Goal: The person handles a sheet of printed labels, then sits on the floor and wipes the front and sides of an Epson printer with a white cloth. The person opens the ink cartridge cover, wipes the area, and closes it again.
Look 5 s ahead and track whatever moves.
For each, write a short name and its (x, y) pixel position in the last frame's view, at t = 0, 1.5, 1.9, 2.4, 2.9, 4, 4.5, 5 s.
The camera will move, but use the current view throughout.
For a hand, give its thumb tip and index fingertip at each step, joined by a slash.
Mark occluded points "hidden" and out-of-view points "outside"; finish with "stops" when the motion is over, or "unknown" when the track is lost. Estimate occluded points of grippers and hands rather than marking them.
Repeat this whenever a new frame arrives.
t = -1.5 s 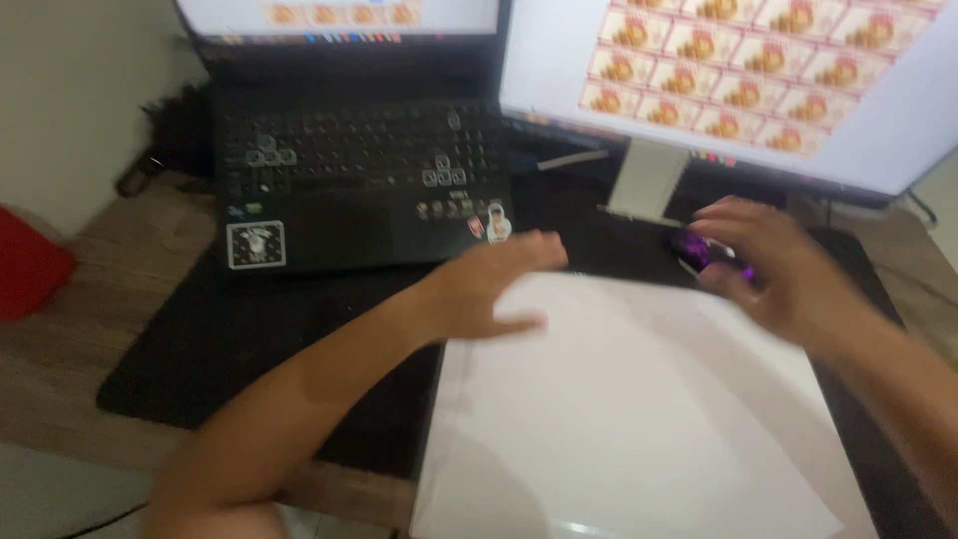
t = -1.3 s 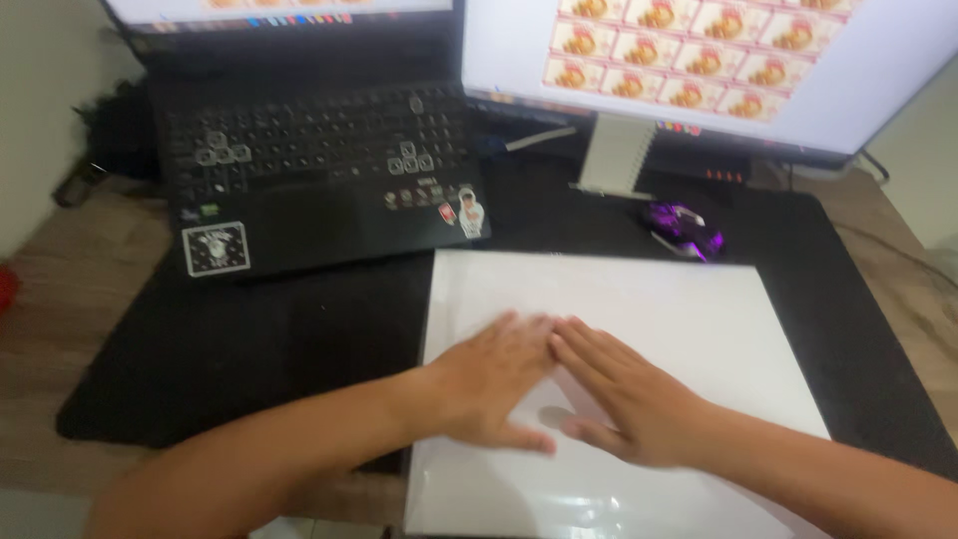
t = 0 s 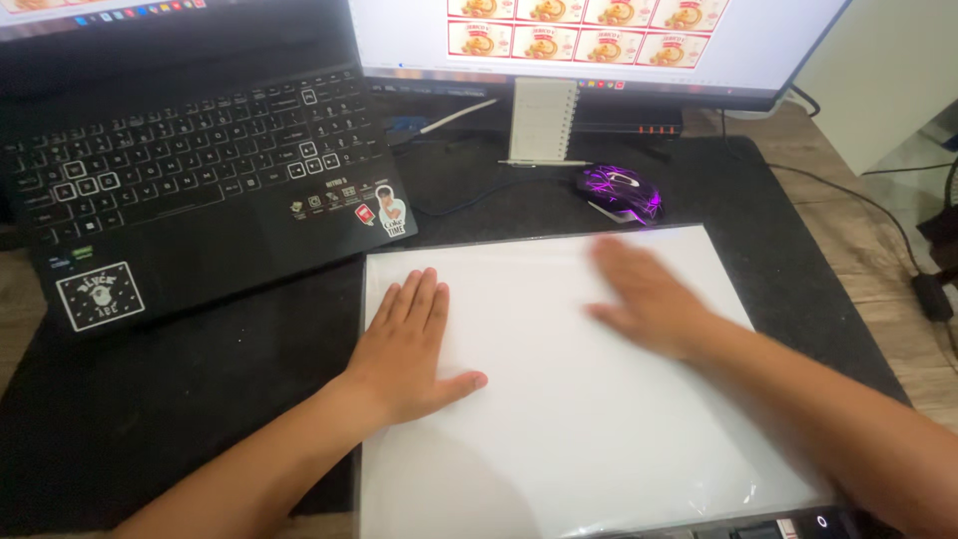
printed label sheets in clear plastic sleeve: (566, 374) (586, 320) (593, 361) (575, 389) stops
left hand: (478, 379)/(438, 286) (490, 210)/(492, 142) (488, 491)/(495, 478) outside/(522, 505) (601, 341)/(599, 269) (518, 372)/(480, 278) (527, 356)/(488, 272) (692, 482)/(686, 375)
right hand: (591, 310)/(595, 247) (790, 259)/(788, 244) (856, 344)/(824, 289) (794, 449)/(760, 417) (638, 319)/(620, 269) (531, 366)/(523, 294) (722, 296)/(737, 243) (706, 318)/(688, 274)

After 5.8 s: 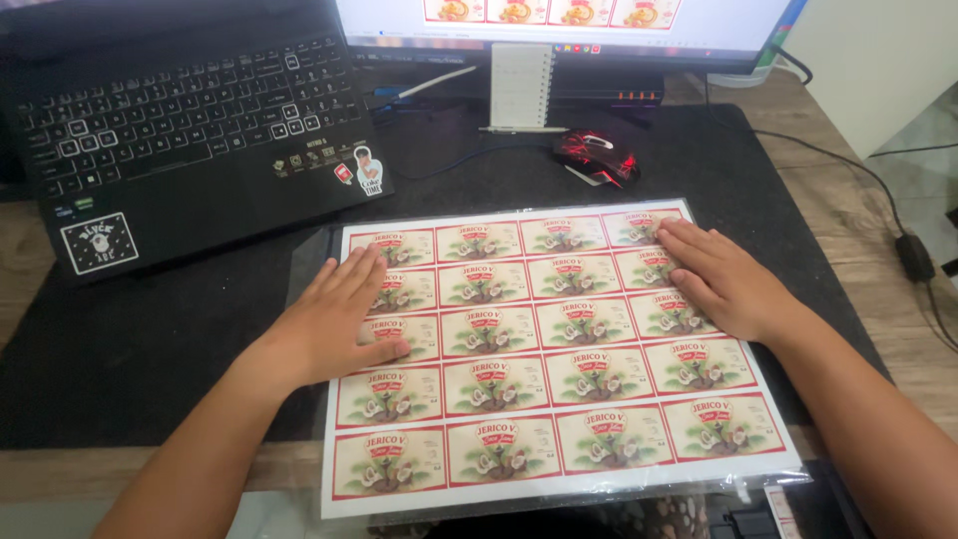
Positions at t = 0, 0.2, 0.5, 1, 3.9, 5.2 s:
printed label sheets in clear plastic sleeve: (539, 337) (539, 337) (539, 337) (539, 337) (467, 292) (474, 294)
left hand: (406, 349)/(378, 259) (404, 349)/(377, 259) (361, 338)/(323, 255) (320, 289)/(290, 266) (275, 260)/(293, 243) (279, 272)/(296, 259)

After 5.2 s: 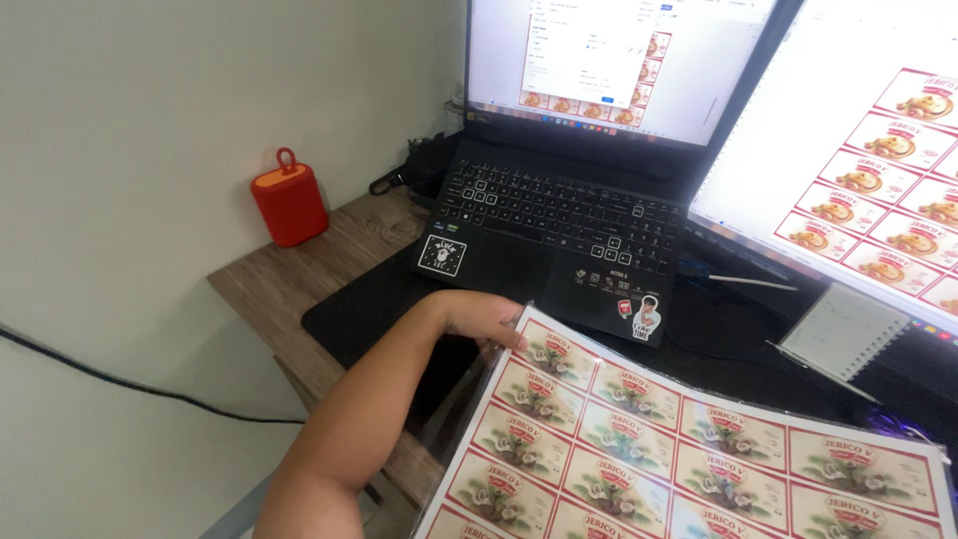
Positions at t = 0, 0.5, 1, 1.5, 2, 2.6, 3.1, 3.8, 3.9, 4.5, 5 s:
left hand: (524, 348)/(536, 345) (524, 345)/(535, 339) (529, 341)/(536, 331) (571, 339)/(568, 287) (625, 485)/(664, 410) (609, 470)/(642, 391) (607, 478)/(645, 404) (605, 479)/(641, 411) (605, 479)/(641, 414) (605, 477)/(634, 433) (604, 474)/(644, 410)

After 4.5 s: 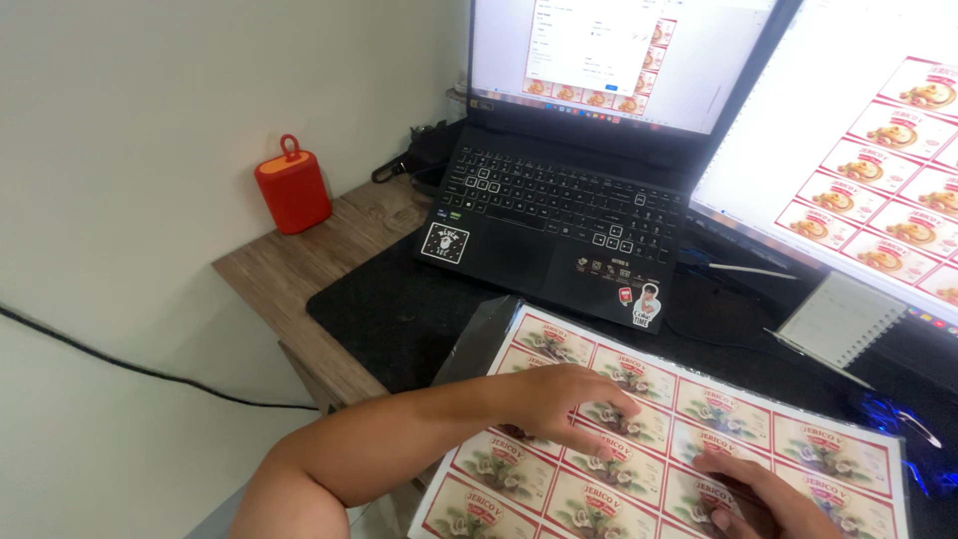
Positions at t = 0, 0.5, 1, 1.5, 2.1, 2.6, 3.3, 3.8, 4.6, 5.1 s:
left hand: (602, 460)/(632, 418) (602, 457)/(642, 396) (598, 456)/(633, 368) (600, 459)/(631, 413) (596, 460)/(634, 409) (597, 460)/(632, 411) (594, 463)/(635, 417) (594, 464)/(634, 418) (595, 463)/(639, 408) (594, 465)/(634, 417)

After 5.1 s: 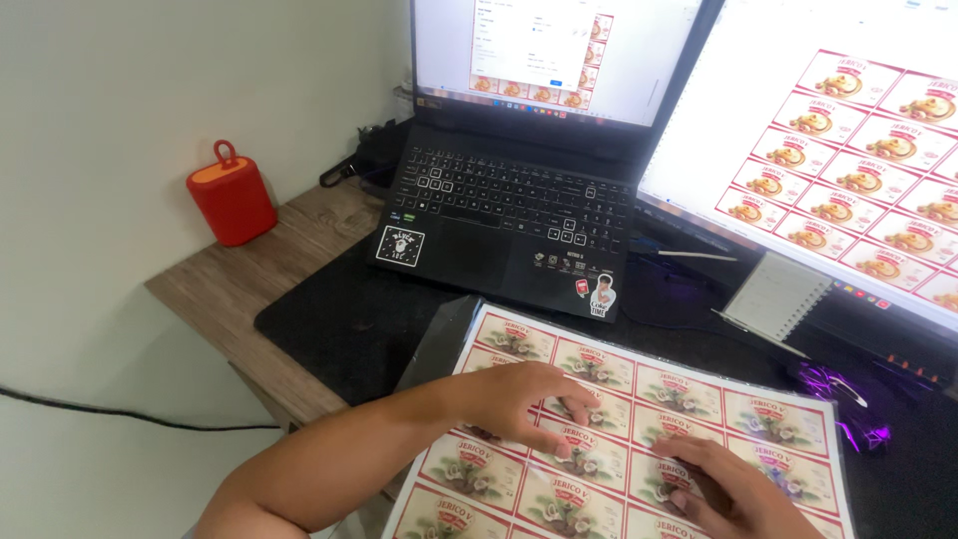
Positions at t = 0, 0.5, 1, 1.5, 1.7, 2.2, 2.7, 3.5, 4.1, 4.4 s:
printed label sheets in clear plastic sleeve: (629, 461) (629, 461) (629, 461) (629, 461) (629, 461) (629, 461) (625, 463) (627, 451) (647, 418) (608, 472)
left hand: (562, 459)/(598, 408) (556, 467)/(594, 412) (555, 468)/(596, 414) (556, 468)/(596, 413) (556, 468)/(597, 412) (562, 461)/(596, 410) (488, 364)/(486, 324) (492, 326)/(474, 284) (406, 341)/(421, 336) (388, 460)/(415, 471)
right hand: (676, 497)/(656, 442) (676, 497)/(657, 444) (674, 497)/(657, 447) (676, 498)/(657, 446) (677, 499)/(657, 446) (672, 500)/(654, 442) (822, 496)/(807, 447) (831, 464)/(833, 417) (839, 475)/(811, 457) outside

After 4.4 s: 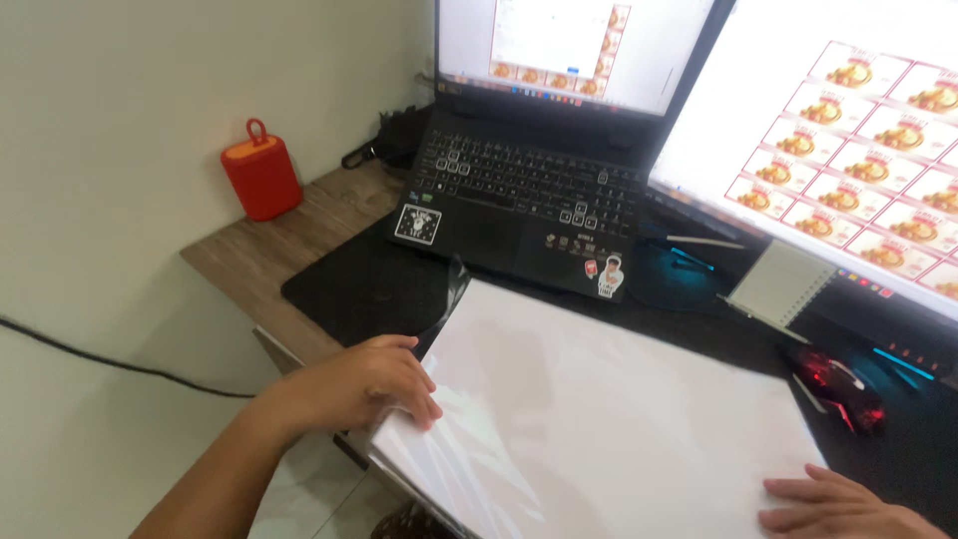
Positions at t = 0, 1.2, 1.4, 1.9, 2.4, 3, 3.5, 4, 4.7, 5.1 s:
left hand: (401, 416)/(425, 426) (709, 438)/(693, 356) (677, 437)/(659, 356) (508, 364)/(485, 293) (473, 343)/(447, 280) (452, 299)/(449, 251) (493, 321)/(498, 285) (606, 423)/(626, 352) (523, 374)/(529, 311) (523, 377)/(516, 306)
right hand: outside/(787, 534) (697, 423)/(682, 379) (692, 415)/(683, 376) (688, 417)/(680, 376) (688, 417)/(680, 376) (687, 420)/(682, 377) (688, 420)/(683, 377) (665, 416)/(666, 357) (662, 420)/(667, 368) (617, 396)/(625, 332)

